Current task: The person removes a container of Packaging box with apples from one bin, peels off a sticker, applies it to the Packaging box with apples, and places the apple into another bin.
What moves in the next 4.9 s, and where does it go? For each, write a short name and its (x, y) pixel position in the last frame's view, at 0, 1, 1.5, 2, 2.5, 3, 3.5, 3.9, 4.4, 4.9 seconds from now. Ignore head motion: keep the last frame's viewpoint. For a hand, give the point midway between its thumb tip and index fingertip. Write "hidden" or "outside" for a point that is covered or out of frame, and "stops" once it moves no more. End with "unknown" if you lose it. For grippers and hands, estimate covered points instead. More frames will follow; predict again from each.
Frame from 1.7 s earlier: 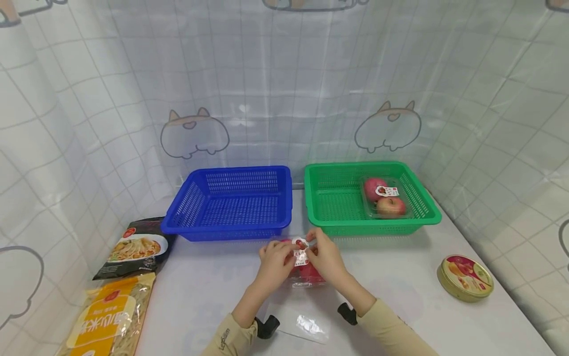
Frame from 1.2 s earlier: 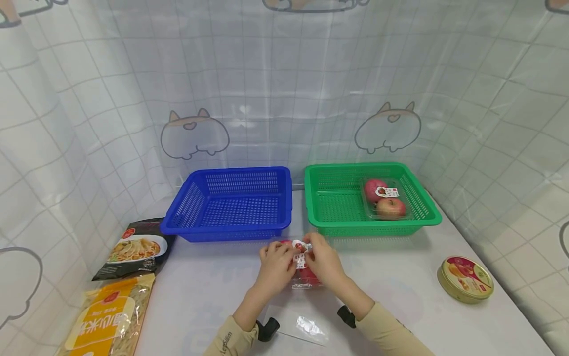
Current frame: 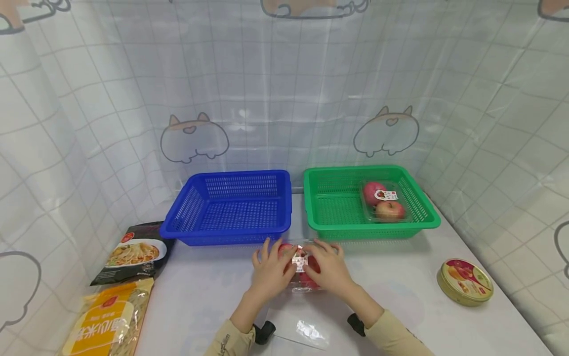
clear plastic box of two red apples: (300, 268) (300, 267) (301, 266) (303, 268) (304, 267) (307, 271) (310, 275) (310, 277) (312, 279) (318, 285)
left hand: (288, 258) (264, 253) (264, 254) (268, 258) (269, 256) (269, 258) (270, 260) (269, 259) (274, 261) (286, 268)
right hand: (296, 260) (313, 251) (321, 256) (322, 258) (324, 256) (326, 254) (325, 253) (325, 251) (324, 250) (321, 248)

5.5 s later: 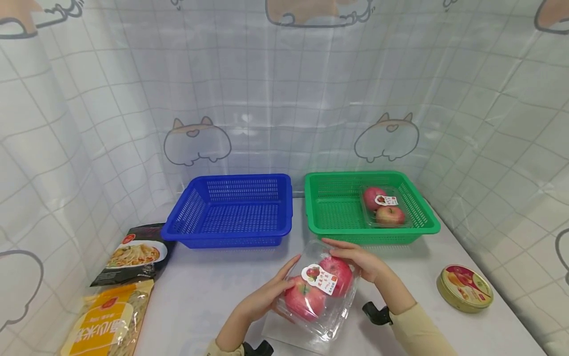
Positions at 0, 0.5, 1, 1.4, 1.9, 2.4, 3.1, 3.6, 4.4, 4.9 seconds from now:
clear plastic box of two red apples: (319, 289) (318, 279) (315, 255) (317, 240) (323, 234) (329, 221) (341, 203) (342, 196) (340, 197) (339, 202)
left hand: (289, 269) (286, 263) (283, 247) (286, 235) (293, 229) (299, 216) (296, 218) (302, 225) stops
right hand: (320, 249) (325, 239) (340, 232) (336, 240) (339, 235) (343, 223) (358, 203) (357, 196) (352, 195) (351, 199)

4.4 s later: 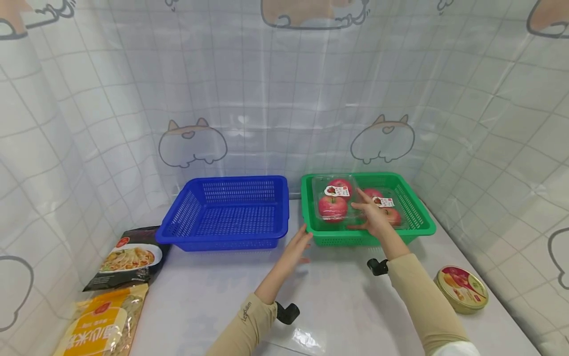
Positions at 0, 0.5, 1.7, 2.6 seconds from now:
clear plastic box of two red apples: (336, 199) (336, 203) (335, 211) (333, 212)
right hand: (349, 197) (347, 200) (346, 206) (344, 213)

